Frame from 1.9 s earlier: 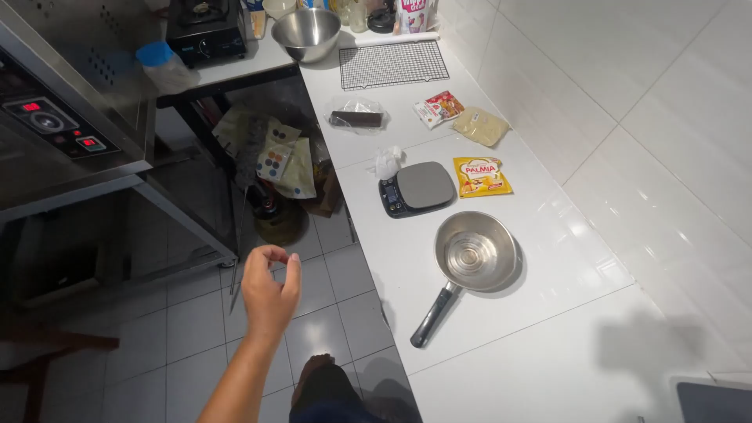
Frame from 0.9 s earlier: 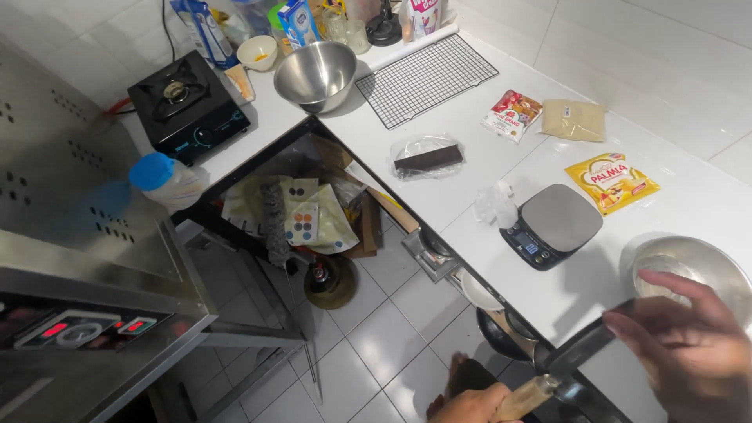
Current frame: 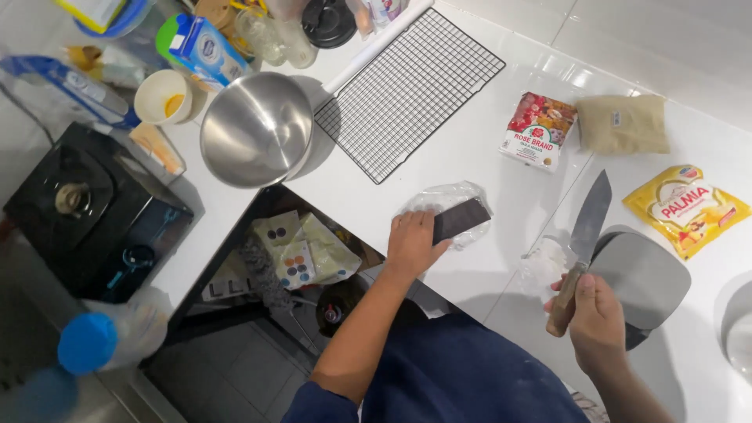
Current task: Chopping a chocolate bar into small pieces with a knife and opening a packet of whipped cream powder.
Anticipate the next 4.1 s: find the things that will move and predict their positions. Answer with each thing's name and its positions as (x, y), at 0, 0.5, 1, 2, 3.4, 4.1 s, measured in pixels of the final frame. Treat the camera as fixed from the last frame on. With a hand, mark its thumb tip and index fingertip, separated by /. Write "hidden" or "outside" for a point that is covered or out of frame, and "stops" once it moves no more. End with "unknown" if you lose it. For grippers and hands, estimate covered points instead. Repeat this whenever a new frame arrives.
kitchen knife with wooden handle: (582, 249) (516, 262) (496, 276) (453, 269) (460, 227) (457, 220)
dark chocolate bar: (452, 222) (445, 214) (426, 205) (428, 211) (433, 221) (433, 221)
clear plastic chocolate wrapper: (450, 200) (448, 216) (418, 204) (399, 129) stops
left hand: (450, 240)/(433, 210) (442, 222)/(425, 229) (420, 201)/(415, 217) (411, 224)/(412, 193) (496, 184)/(505, 163) (496, 184)/(514, 171)
right hand: (590, 274)/(558, 288) (513, 284)/(483, 289) (488, 298)/(461, 298) (456, 281)/(448, 302) (456, 237)/(465, 255) (454, 232)/(466, 236)

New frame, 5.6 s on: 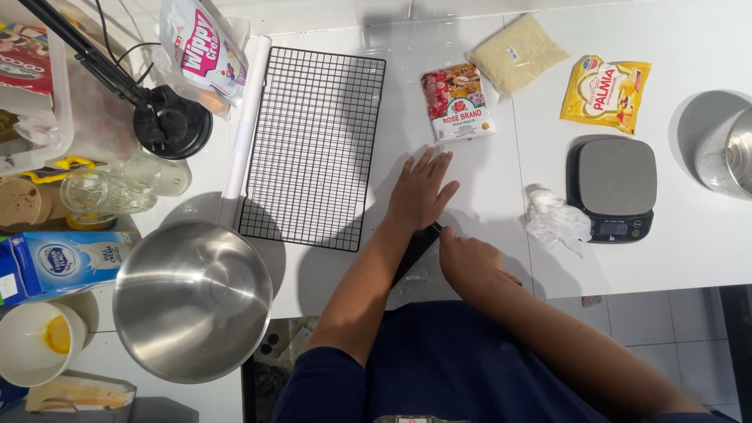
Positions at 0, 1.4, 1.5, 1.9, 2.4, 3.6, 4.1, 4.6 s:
kitchen knife with wooden handle: (439, 229) (434, 234) (433, 232) (433, 232) (433, 232) (429, 236) stops
left hand: (458, 182)/(451, 157) (420, 263)/(395, 219) (423, 258)/(400, 216) (411, 222)/(415, 221) (411, 219)/(408, 228) (407, 223)/(406, 226) (406, 225)/(404, 228) (402, 230)/(404, 228)
right hand: (455, 259)/(453, 248) (451, 259)/(453, 264) (454, 259)/(454, 262) (454, 256)/(453, 258) (451, 255)/(452, 255) (450, 257)/(450, 258) (448, 255)/(452, 258) (453, 263)/(453, 265)

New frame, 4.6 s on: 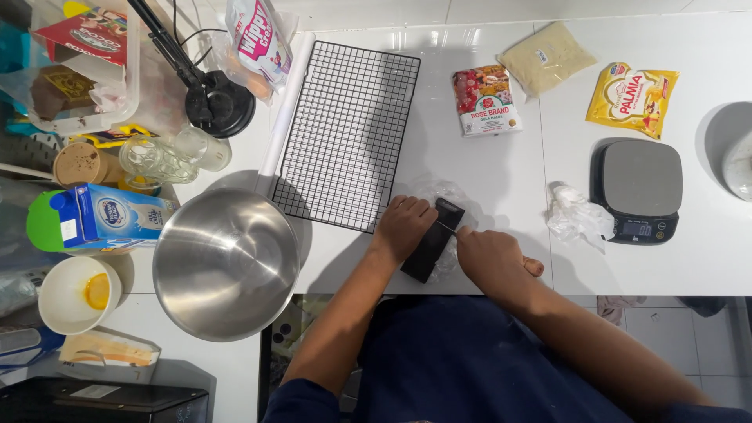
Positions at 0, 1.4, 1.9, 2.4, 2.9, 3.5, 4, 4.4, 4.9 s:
kitchen knife with wooden handle: (452, 230) (449, 238) (449, 238) (448, 245) (446, 244) (446, 244) (441, 249) stops
left hand: (428, 218)/(430, 217) (422, 229)/(423, 233) (425, 227)/(426, 233) (422, 233)/(422, 240) (425, 232)/(421, 241) (413, 239)/(419, 236) (412, 243)/(415, 249) stops
right hand: (477, 252)/(477, 254) (472, 262)/(471, 260) (471, 259)/(470, 255) (472, 260)/(473, 265) (470, 263)/(469, 263) (466, 262)/(469, 263) stops

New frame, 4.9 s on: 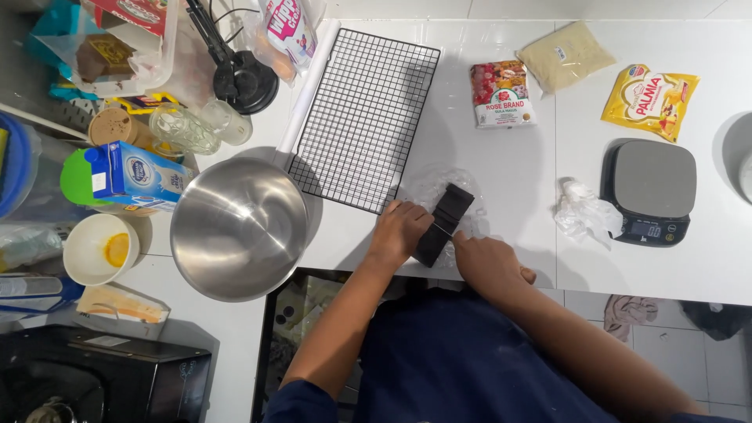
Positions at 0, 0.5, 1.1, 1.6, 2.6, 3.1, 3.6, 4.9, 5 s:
kitchen knife with wooden handle: (449, 234) (444, 239) (444, 239) (439, 243) (437, 243) (435, 251) (435, 252) (435, 256) (438, 247)
left hand: (420, 220)/(423, 225) (420, 226)/(423, 232) (421, 223)/(419, 230) (420, 226)/(417, 233) (414, 222)/(413, 230) (414, 235)/(414, 241) (417, 232)/(413, 241) (394, 244)/(407, 227) (405, 260)/(397, 221)
right hand: (468, 252)/(470, 251) (462, 255)/(466, 259) (462, 259)/(464, 260) (458, 263)/(461, 266) (454, 259)/(457, 264) (453, 264)/(456, 269) (453, 268)/(456, 272) (454, 269)/(454, 274) (459, 263)/(456, 260)

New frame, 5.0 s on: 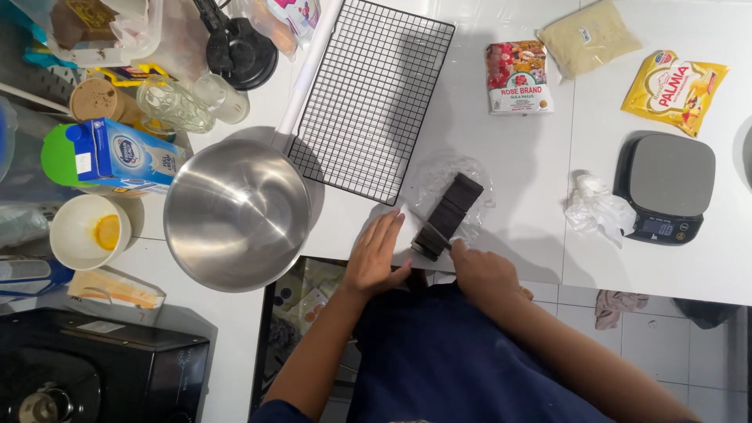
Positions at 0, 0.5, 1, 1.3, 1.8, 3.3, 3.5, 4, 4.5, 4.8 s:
kitchen knife with wooden handle: (444, 241) (495, 225) (510, 200) (516, 199) (493, 231) (490, 229) (491, 231) (487, 229) (508, 239) (519, 216)
dark chocolate bar: (448, 216) (449, 217) (459, 213) (473, 207) stops
clear plastic chocolate wrapper: (439, 181) (441, 189) (448, 192) (466, 187) (507, 170) stops
left hand: (410, 255)/(404, 215) (417, 252)/(422, 213) (455, 260)/(435, 219) (499, 253)/(451, 228) (480, 206)/(476, 211) (486, 216)/(473, 223) (487, 214)/(472, 225) (485, 263)/(473, 195) (481, 249)/(468, 205) (476, 253)/(465, 203)
right hand: (466, 259)/(462, 256) (474, 245)/(492, 247) (501, 223)/(510, 221) (520, 217)/(529, 225) (500, 258)/(502, 259) (488, 252)/(491, 254) (488, 256)/(491, 251) (500, 253)/(502, 258) (522, 246)/(525, 260) (532, 230)/(536, 235)

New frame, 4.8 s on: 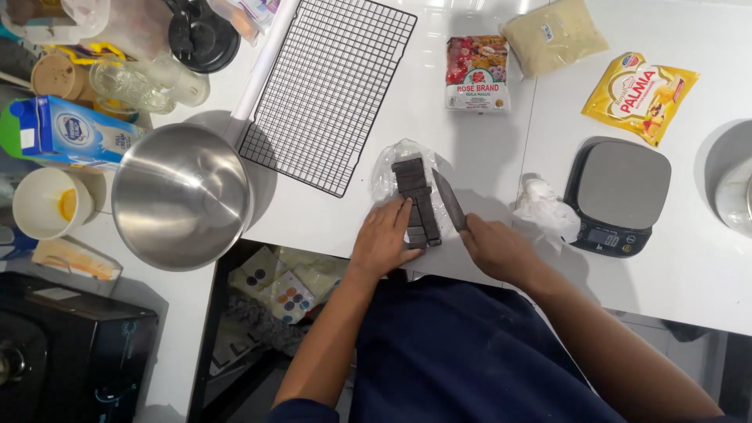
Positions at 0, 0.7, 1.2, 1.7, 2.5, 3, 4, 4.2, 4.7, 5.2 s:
kitchen knife with wooden handle: (457, 216) (452, 207) (452, 208) (459, 209) (459, 211) (455, 223) (451, 200) (463, 205) (467, 207) (460, 207)
dark chocolate bar: (417, 200) (417, 197) (417, 197) (417, 197) (417, 197) (417, 197) (417, 197) (416, 194) (411, 187) (410, 185)
handful of chopped chocolate pieces: (415, 236) (417, 235) (414, 237) (340, 208) (188, 194) (191, 190) (213, 196) stops
left hand: (419, 249)/(410, 199) (421, 249)/(408, 205) (420, 254)/(413, 222) (344, 211)/(340, 196) (196, 194)/(193, 193) (160, 188)/(183, 197) (452, 248)/(418, 202) (449, 239)/(429, 204) (439, 214)/(421, 205) (435, 203)/(414, 208)
right hand: (467, 231)/(472, 236) (443, 226)/(454, 217) (437, 228)/(450, 213) (443, 227)/(455, 215) (436, 227)/(448, 218) (434, 237)/(456, 237) (450, 219)/(445, 215) (456, 222)/(458, 221) (463, 224)/(459, 220) (463, 229)/(464, 217)

